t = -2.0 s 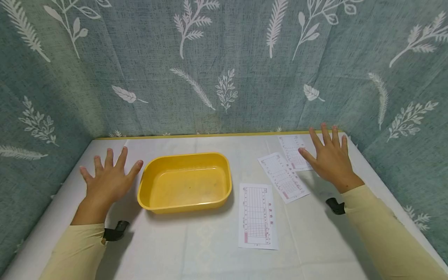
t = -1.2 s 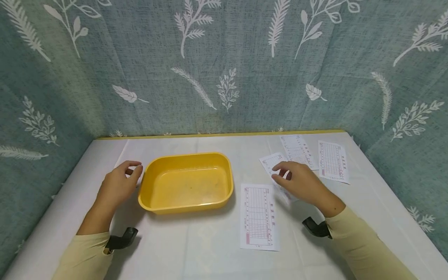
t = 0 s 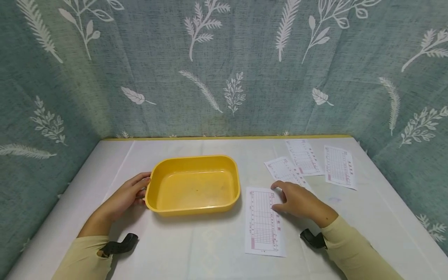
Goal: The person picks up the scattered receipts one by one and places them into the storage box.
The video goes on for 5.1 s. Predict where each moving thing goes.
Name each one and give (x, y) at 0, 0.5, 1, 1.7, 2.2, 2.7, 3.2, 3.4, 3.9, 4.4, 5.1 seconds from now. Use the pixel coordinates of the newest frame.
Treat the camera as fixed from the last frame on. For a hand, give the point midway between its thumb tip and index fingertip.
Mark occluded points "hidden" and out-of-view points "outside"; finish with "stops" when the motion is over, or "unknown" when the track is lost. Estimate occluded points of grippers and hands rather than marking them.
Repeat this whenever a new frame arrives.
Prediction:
white receipt with red print: (265, 221) (264, 220) (264, 219) (266, 221) (267, 219) (267, 220) (268, 216) (269, 213) (270, 210) (267, 205) (263, 202)
right hand: (266, 198) (267, 198) (267, 198) (266, 195) (266, 192) (271, 198) (270, 193) (271, 190) (272, 186) (269, 181) (268, 183)

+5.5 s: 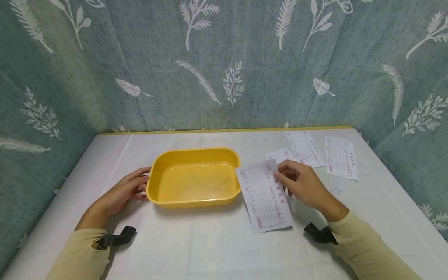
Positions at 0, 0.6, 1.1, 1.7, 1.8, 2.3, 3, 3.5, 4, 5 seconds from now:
white receipt with red print: (264, 195) (263, 193) (261, 191) (259, 176) (259, 176) (254, 181) (238, 173) (228, 170) (220, 170) (204, 173)
right hand: (268, 176) (268, 173) (268, 173) (271, 168) (270, 168) (264, 168) (245, 161) (235, 153) (224, 153) (205, 156)

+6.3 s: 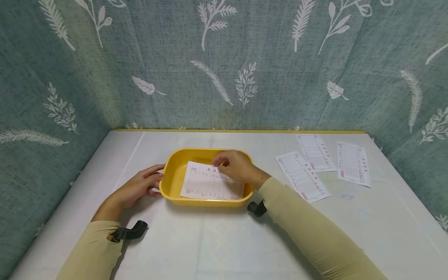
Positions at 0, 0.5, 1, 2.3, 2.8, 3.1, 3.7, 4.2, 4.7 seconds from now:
right hand: (210, 167) (208, 170) (210, 172) (254, 158) (274, 158) (281, 159) (292, 162) (296, 164) (297, 165)

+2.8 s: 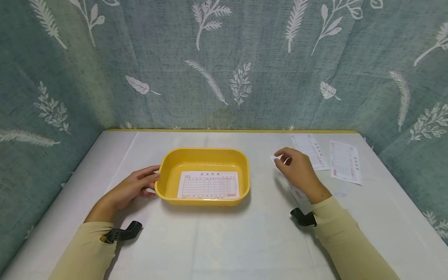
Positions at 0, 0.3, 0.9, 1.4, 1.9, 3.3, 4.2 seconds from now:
white receipt with red print: (293, 185) (293, 185) (293, 185) (293, 185) (293, 185) (303, 172) (303, 171)
right hand: (268, 157) (276, 158) (287, 161) (290, 164) stops

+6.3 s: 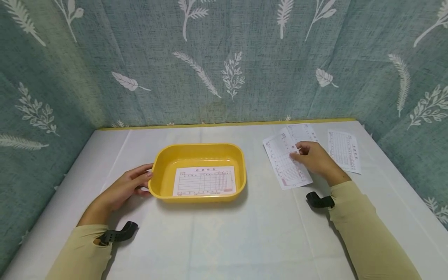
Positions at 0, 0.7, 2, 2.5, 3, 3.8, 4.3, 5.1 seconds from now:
white receipt with red print: (288, 159) (283, 153) (273, 147) (270, 145) (266, 148) (258, 154) (253, 160) (241, 161)
right hand: (285, 154) (282, 148) (278, 139) (275, 140) (271, 142) (264, 148) (259, 153) (246, 156)

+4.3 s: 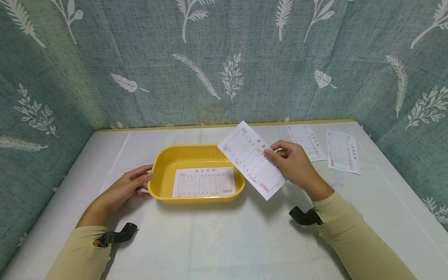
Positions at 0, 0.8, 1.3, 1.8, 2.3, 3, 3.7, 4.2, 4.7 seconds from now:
white receipt with red print: (253, 160) (240, 162) (229, 157) (216, 158) (203, 166) (198, 174) stops
right hand: (258, 154) (246, 157) (235, 152) (221, 151) (206, 157) (196, 166) (202, 164) stops

